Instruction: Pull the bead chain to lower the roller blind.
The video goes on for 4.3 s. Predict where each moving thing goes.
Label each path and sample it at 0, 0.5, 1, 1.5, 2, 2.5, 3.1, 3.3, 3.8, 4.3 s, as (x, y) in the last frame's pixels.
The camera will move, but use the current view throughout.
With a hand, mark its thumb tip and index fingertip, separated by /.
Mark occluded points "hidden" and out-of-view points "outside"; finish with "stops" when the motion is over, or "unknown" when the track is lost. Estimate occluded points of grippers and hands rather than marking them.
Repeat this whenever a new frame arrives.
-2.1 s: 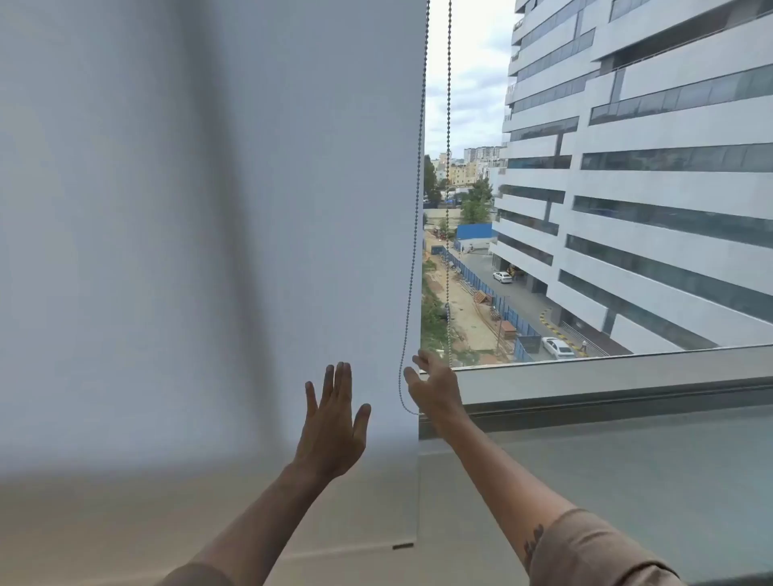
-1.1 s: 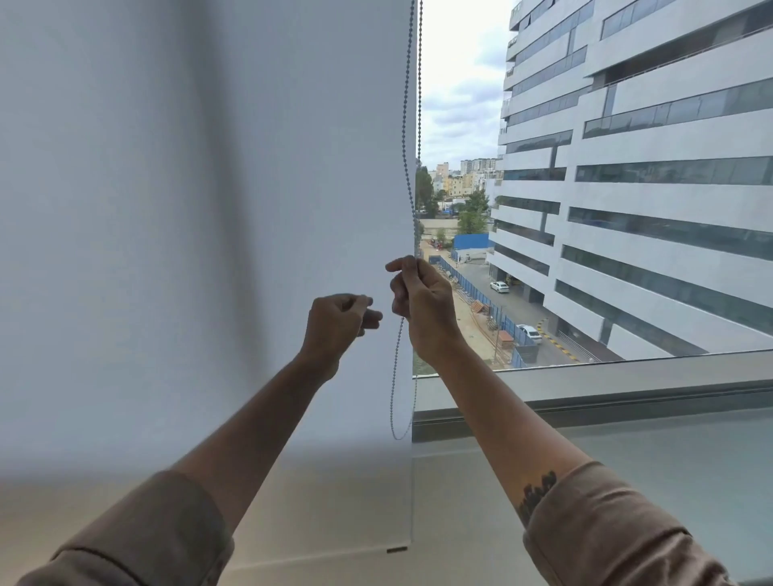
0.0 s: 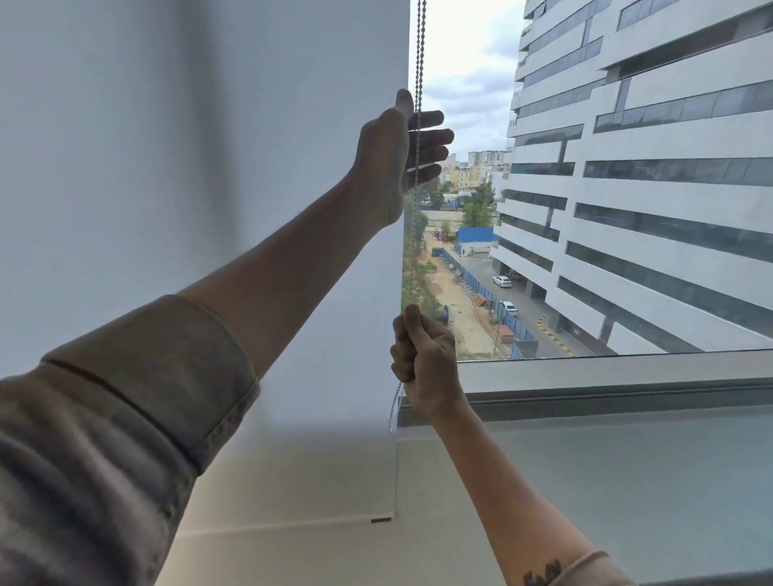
white roller blind: (193, 242) (204, 262) (201, 252) (202, 241) (199, 228) (201, 220) (212, 204) (212, 207) (207, 203) (207, 196)
bead chain loop: (414, 217) (412, 246) (413, 160) (414, 207) (419, 202) (410, 182) (394, 214) (395, 227) (396, 201) (404, 206)
left hand: (397, 107)/(435, 132) (396, 106)/(407, 169) (405, 176)/(441, 205) (404, 278)/(395, 331) (397, 312)/(406, 359) (356, 184)/(396, 214) (371, 83)/(381, 134) (380, 104)/(388, 151) (379, 155)/(396, 208) (390, 227)/(410, 276)
right hand: (409, 308)/(402, 334) (407, 330)/(388, 360) (433, 187)/(407, 193) (430, 81)/(397, 101) (426, 129)/(411, 156) (414, 195)/(398, 222) (393, 279)/(386, 303) (394, 288)/(386, 312) (426, 220)/(401, 235) (421, 129)/(389, 144)

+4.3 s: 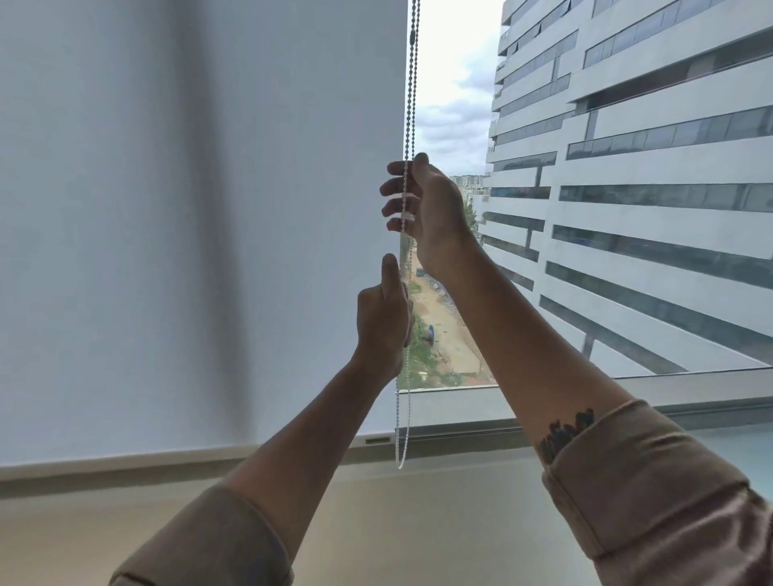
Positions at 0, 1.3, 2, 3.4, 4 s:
white roller blind: (201, 230) (198, 212) (196, 194) (196, 157) (190, 142)
left hand: (390, 260)/(410, 309) (387, 334)/(409, 366) (367, 129)/(408, 168) (385, 273)/(404, 309) (398, 331)/(405, 378)
right hand: (421, 165)/(389, 179) (426, 194)/(414, 221) (405, 305)/(391, 327) (422, 197)/(396, 210) (422, 141)/(420, 160)

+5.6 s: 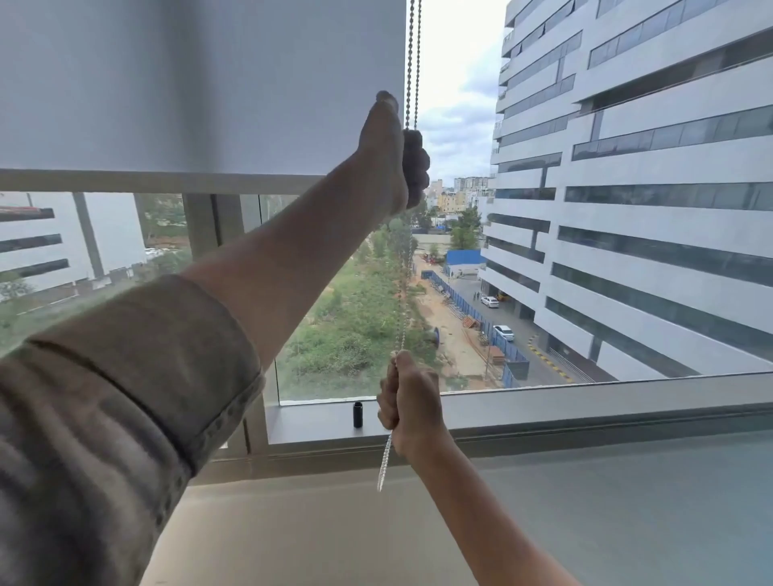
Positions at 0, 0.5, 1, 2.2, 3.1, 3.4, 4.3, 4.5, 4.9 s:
white roller blind: (202, 97) (188, 79) (183, 53) outside hidden hidden hidden hidden hidden
bead chain loop: (406, 242) (407, 238) (404, 233) (403, 222) (392, 237) (392, 229) (400, 221) (402, 227) (409, 224)
left hand: (383, 112)/(392, 152) (386, 191)/(403, 223) (391, 266)/(402, 301) (369, 289)/(397, 318) (377, 109)/(385, 185) (379, 157)/(381, 220) (404, 314)/(392, 376) (406, 343)/(390, 401) (405, 381)/(383, 436)
right hand: (394, 368)/(399, 387) (393, 372)/(381, 388) (425, 196)/(398, 213) (405, 245)/(395, 295) (377, 365)/(387, 407) (403, 332)/(373, 366) (411, 56)/(388, 86) (411, 57)/(390, 86) (420, 74)/(402, 104)

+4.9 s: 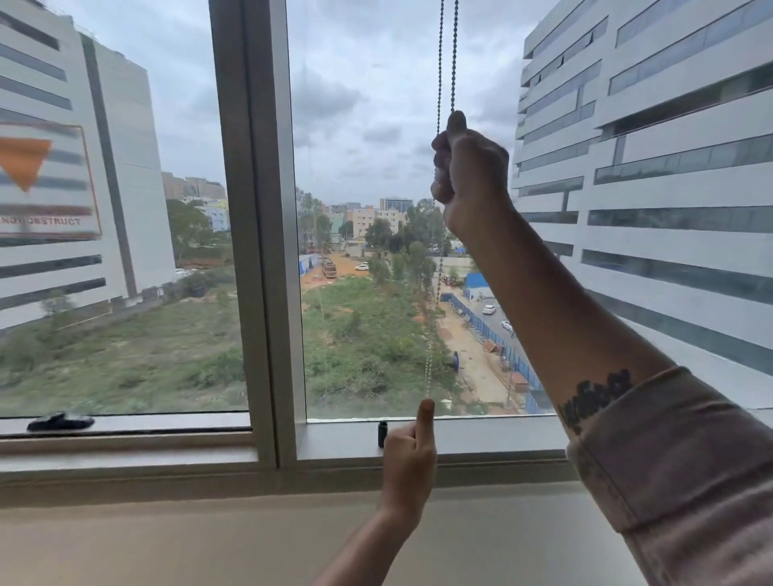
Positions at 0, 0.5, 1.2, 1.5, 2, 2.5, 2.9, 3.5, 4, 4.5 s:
bead chain loop: (441, 254) (442, 259) (433, 245) (431, 250) (431, 247) (433, 234) (433, 232) (430, 251) (440, 263) (439, 277)
left hand: (435, 398)/(413, 451) (409, 373)/(446, 420) (397, 144)/(435, 179) (408, 126)/(443, 171) (419, 194)/(435, 248) (425, 252)/(442, 295) (435, 242)/(421, 299) (426, 254)/(428, 310) (432, 297)/(436, 348) (441, 382)/(452, 413)
right hand: (451, 125)/(435, 151) (451, 173)/(441, 207) (428, 286)/(418, 318) (423, 313)/(414, 344) (420, 353)/(410, 386) (454, 244)/(432, 256) (446, 147)/(419, 165) (433, 187)/(425, 194) (436, 224)/(430, 238) (428, 339)/(420, 350)

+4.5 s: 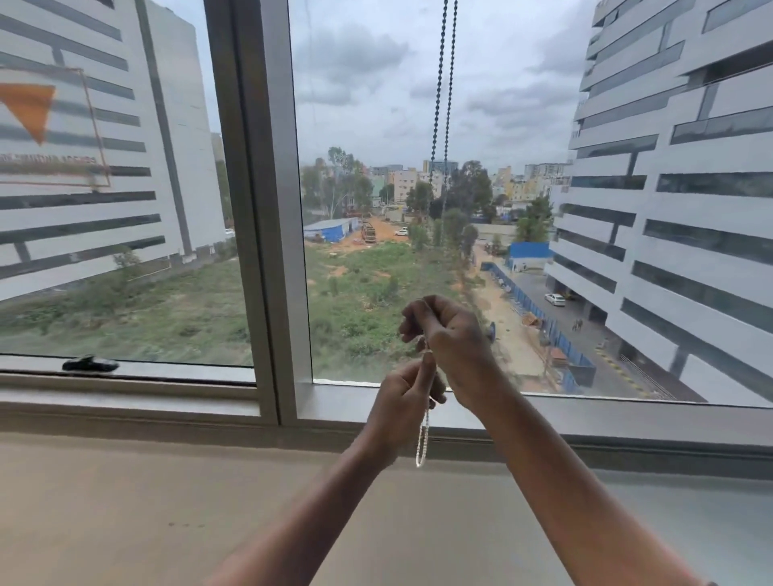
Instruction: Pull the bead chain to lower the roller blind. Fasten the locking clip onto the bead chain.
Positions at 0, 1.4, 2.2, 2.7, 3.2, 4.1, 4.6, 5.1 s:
bead chain loop: (435, 236) (477, 275) (481, 301) (463, 299) (452, 304) (445, 300) (468, 300) (466, 300)
black locking clip body: hidden (387, 403) (401, 446) (407, 452) (406, 460) (411, 455) (409, 454) (401, 450)
left hand: (430, 355)/(440, 390) (395, 406)/(384, 400) (400, 455)/(402, 423) (410, 465)/(400, 423) (412, 473)/(407, 433) (415, 466)/(419, 435) (411, 462)/(417, 433) (402, 457)/(406, 431)
right hand: (417, 307)/(406, 319) (422, 428)/(418, 430) (421, 444)/(415, 439) (418, 449)/(414, 447) (417, 452)/(414, 447) (421, 447)/(419, 442) (419, 447)/(421, 436) (432, 456)/(424, 416)

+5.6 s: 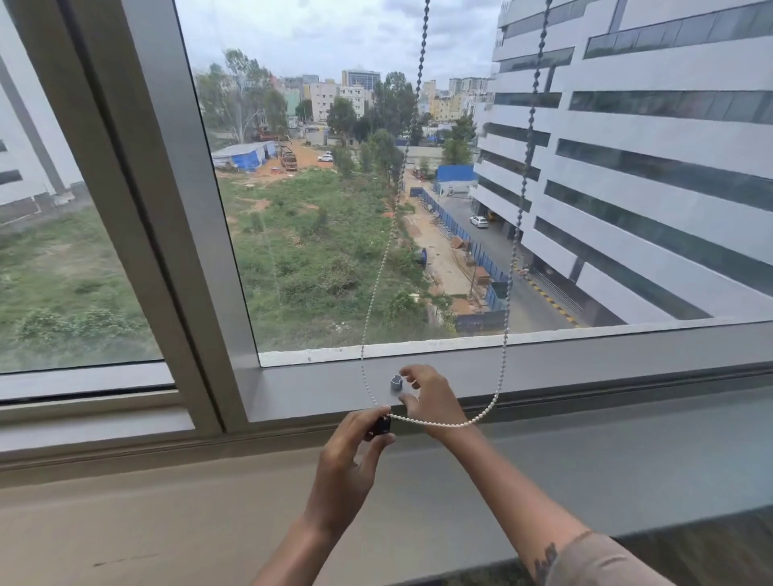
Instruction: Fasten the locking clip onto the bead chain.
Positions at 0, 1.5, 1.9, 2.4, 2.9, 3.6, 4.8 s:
bead chain loop: (516, 242) (520, 214) (494, 212) (516, 212) (500, 215) (511, 211) (507, 214)
black locking clip body: (380, 425) (371, 384) (373, 379) (375, 380) (378, 387) (378, 390) (381, 397)
gray locking clip insert: (396, 384) (399, 344) (387, 350) (381, 352) (383, 366) (383, 370) (387, 378)
left hand: (387, 436)/(387, 407) (377, 392)/(374, 368) (378, 391)/(375, 362) (383, 396)/(371, 357) (388, 400)/(363, 346) (388, 404)/(363, 350) (386, 408)/(370, 347)
right hand: (404, 395)/(402, 374) (399, 350)/(393, 333) (395, 354)/(384, 339) (391, 361)/(389, 345) (387, 366)/(384, 355) (387, 370)/(383, 359) (391, 380)/(384, 366)

